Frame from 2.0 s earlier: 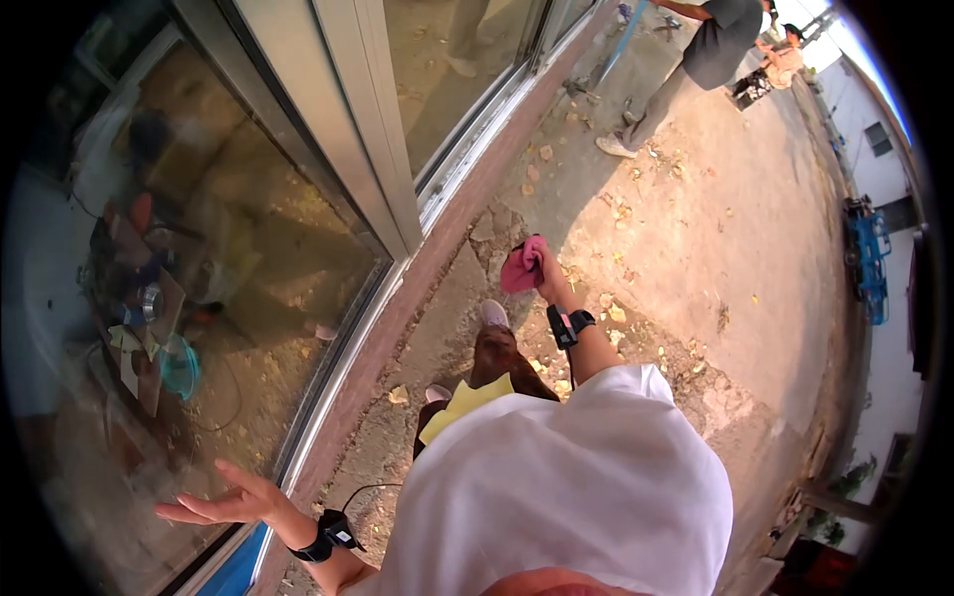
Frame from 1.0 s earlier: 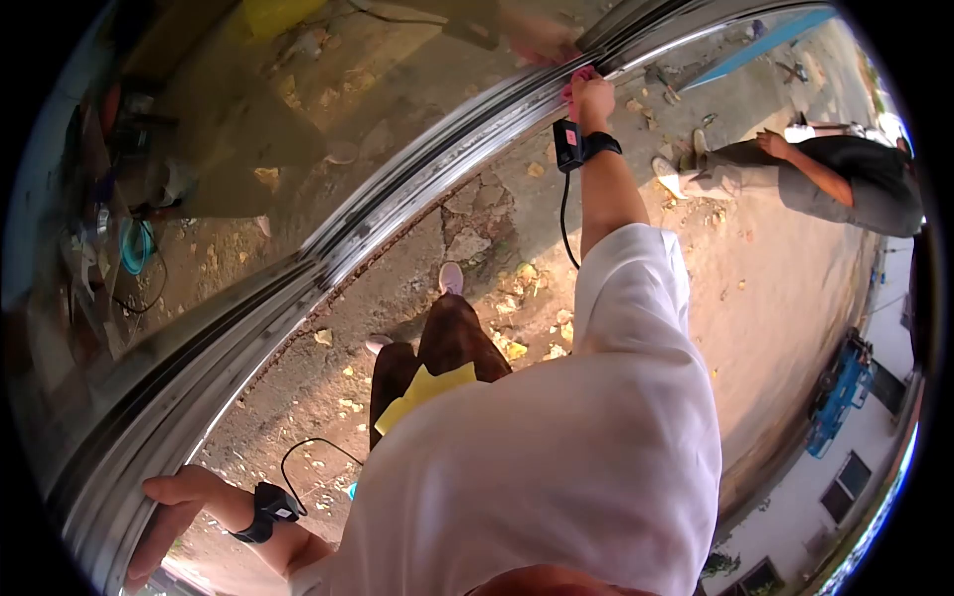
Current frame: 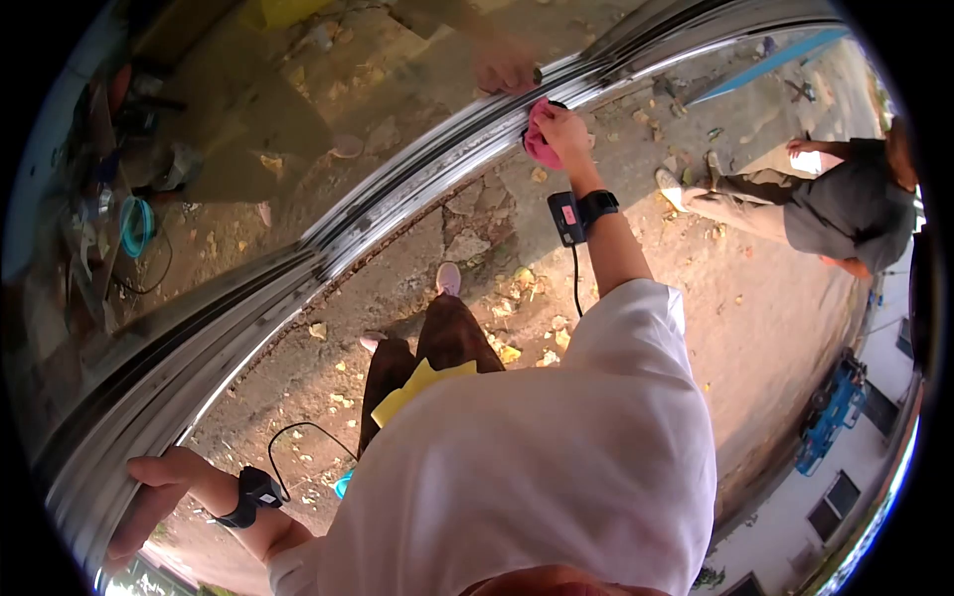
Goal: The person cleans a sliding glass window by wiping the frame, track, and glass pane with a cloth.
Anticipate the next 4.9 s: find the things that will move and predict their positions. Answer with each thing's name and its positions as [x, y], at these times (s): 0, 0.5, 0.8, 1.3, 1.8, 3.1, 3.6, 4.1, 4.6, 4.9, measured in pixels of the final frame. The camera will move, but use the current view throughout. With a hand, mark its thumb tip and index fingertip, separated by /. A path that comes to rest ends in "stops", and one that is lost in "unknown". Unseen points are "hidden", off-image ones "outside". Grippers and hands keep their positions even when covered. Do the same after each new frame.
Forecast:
pink cloth with black trim: [538, 134] [473, 165] [480, 155] [421, 210] [347, 246] [374, 299] [399, 268] [386, 220] [383, 221] [378, 225]
left hand: [143, 457]/[79, 525] [137, 450]/[100, 543] [123, 439]/[98, 542] [131, 436]/[109, 550] [125, 436]/[100, 522] [339, 299]/[342, 285] [373, 289]/[358, 272] [389, 265]/[364, 239] [385, 267]/[371, 236] [379, 261]/[357, 231]
right hand: [537, 112]/[546, 106] [474, 151]/[483, 148] [472, 149]/[481, 144] [410, 202]/[419, 185] [347, 253]/[352, 244] [407, 298]/[407, 282] [424, 234]/[428, 237] [405, 201]/[417, 188] [401, 214]/[414, 193] [395, 211]/[408, 195]

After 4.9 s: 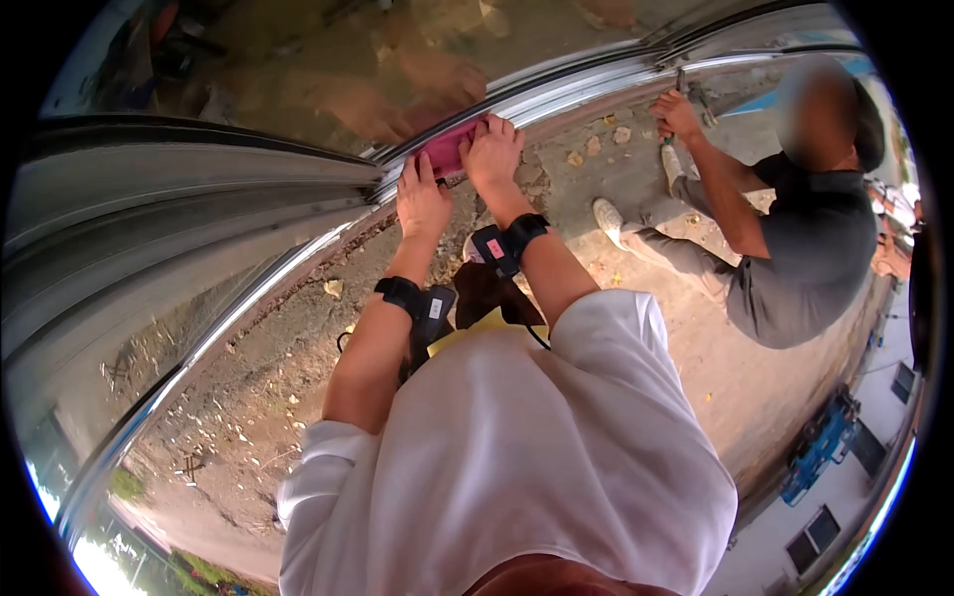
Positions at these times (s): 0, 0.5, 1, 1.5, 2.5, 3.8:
pink cloth with black trim: [446, 150] [436, 161] [426, 237] [429, 256] [415, 171] [483, 135]
left hand: [440, 187]/[423, 152] [433, 182]/[419, 152] [418, 241]/[405, 226] [408, 255]/[392, 248] [406, 281]/[401, 262] [388, 301]/[386, 290]
right hand: [464, 140]/[479, 127] [445, 145]/[450, 142] [443, 230]/[443, 223] [444, 233]/[444, 227] [419, 187]/[409, 173] [476, 148]/[473, 131]

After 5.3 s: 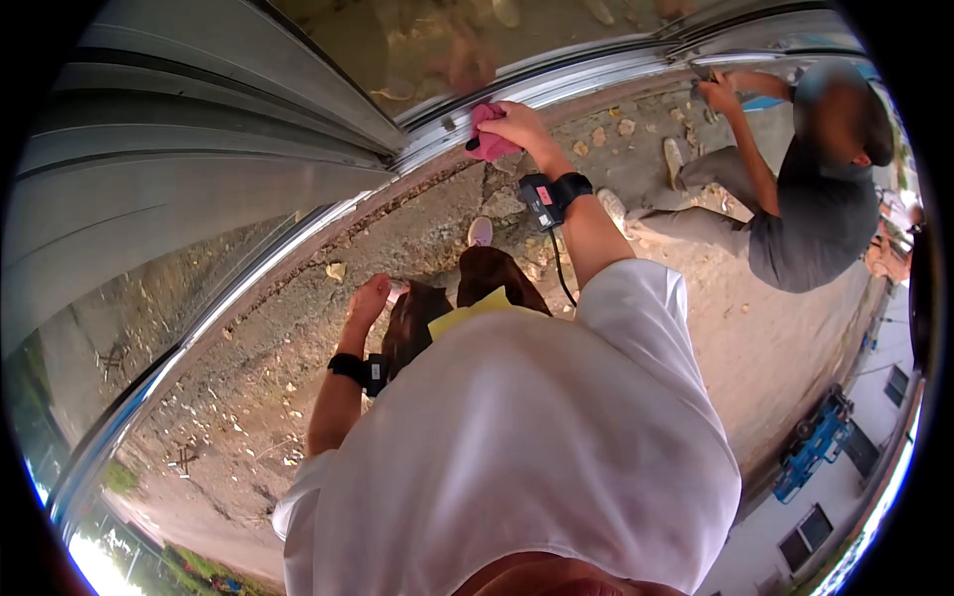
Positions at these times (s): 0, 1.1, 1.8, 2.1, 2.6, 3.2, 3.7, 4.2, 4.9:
pink cloth with black trim: [490, 133] [483, 124] [564, 99] [511, 106] [559, 121] [433, 193] [430, 178] [421, 224] [480, 172]
left hand: [388, 284]/[386, 276] [378, 312]/[375, 305] [370, 326]/[368, 320] [377, 320]/[374, 315] [362, 330]/[362, 325] [368, 314]/[367, 307] [375, 327]/[373, 320] [388, 264]/[371, 239] [387, 239]/[381, 232]
right hand: [491, 122]/[502, 110] [485, 130]/[478, 116] [567, 89]/[574, 76] [503, 111]/[502, 101] [565, 105]/[575, 101] [446, 172]/[447, 156] [430, 163]/[430, 144] [447, 198]/[428, 188] [485, 162]/[490, 151]

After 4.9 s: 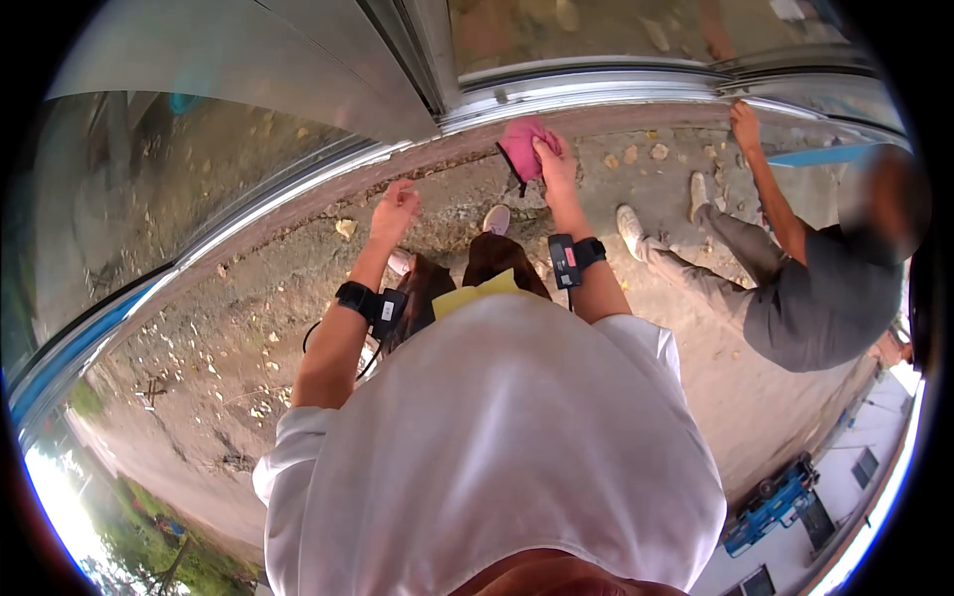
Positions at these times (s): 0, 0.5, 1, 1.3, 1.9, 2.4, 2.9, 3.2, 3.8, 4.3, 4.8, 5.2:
pink cloth with black trim: [523, 149] [465, 151] [485, 133] [506, 133] [535, 122] [517, 123] [590, 117] [613, 126] [697, 99] [523, 187] [523, 259] [524, 273]
left hand: [416, 193]/[410, 187] [365, 288]/[361, 282] [370, 271]/[369, 264] [371, 280]/[370, 273] [369, 288]/[368, 284] [370, 282]/[371, 277] [369, 272]/[368, 266] [376, 290]/[376, 288] [371, 285]/[371, 280] [359, 264]/[359, 257] [306, 281]/[309, 276] [311, 294]/[313, 285]
right hand: [531, 141]/[536, 132] [470, 140]/[478, 128] [498, 138]/[495, 118] [502, 145]/[508, 121] [525, 131]/[534, 112] [511, 131]/[515, 109] [597, 120]/[603, 112] [600, 120]/[618, 109] [674, 95]/[680, 89] [543, 184]/[538, 171] [547, 269]/[548, 259] [527, 281]/[529, 272]

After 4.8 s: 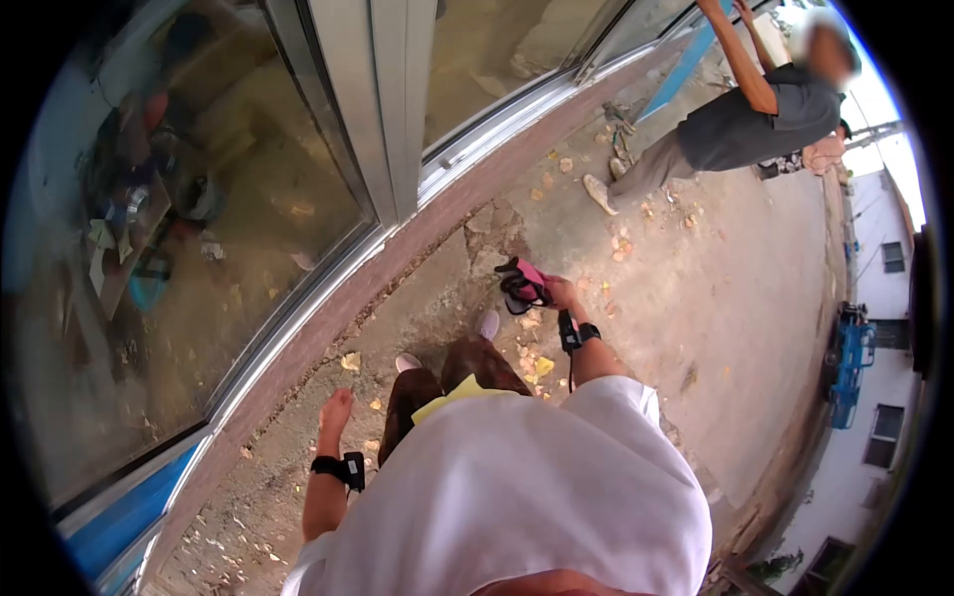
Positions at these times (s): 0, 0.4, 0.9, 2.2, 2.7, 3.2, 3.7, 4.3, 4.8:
pink cloth with black trim: [522, 283] [529, 289] [538, 336] [322, 488] [330, 478] [450, 408] [604, 335] [683, 194] [642, 135]
left hand: [350, 394]/[349, 390] [360, 403]/[357, 396] [415, 413]/[409, 397] [315, 481]/[313, 476] [320, 467]/[313, 458] [419, 399]/[416, 387] [522, 288]/[517, 264] [640, 87]/[644, 58] [638, 60]/[639, 28]
right hand: [544, 278]/[540, 272] [536, 293]/[533, 287] [533, 332]/[531, 324] [321, 496]/[313, 460] [327, 484]/[329, 451] [445, 408]/[444, 368] [611, 329]/[606, 320] [685, 189]/[684, 188] [644, 127]/[641, 127]

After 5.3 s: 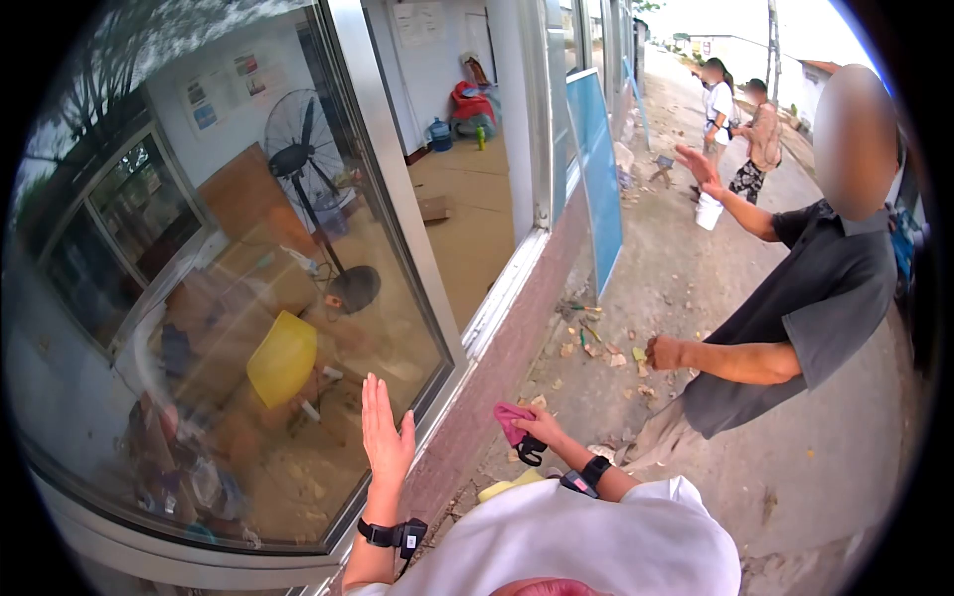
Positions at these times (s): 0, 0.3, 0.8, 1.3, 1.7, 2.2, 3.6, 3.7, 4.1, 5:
pink cloth with black trim: [517, 428] [524, 427] [523, 437] [542, 468] [546, 364] [544, 378] outside outside outside [237, 593]
right hand: [511, 422]/[516, 412] [520, 421]/[525, 414] [521, 433]/[527, 428] [537, 461]/[542, 454] [545, 357]/[551, 338] [542, 378]/[549, 366] outside outside outside [235, 595]/[225, 584]

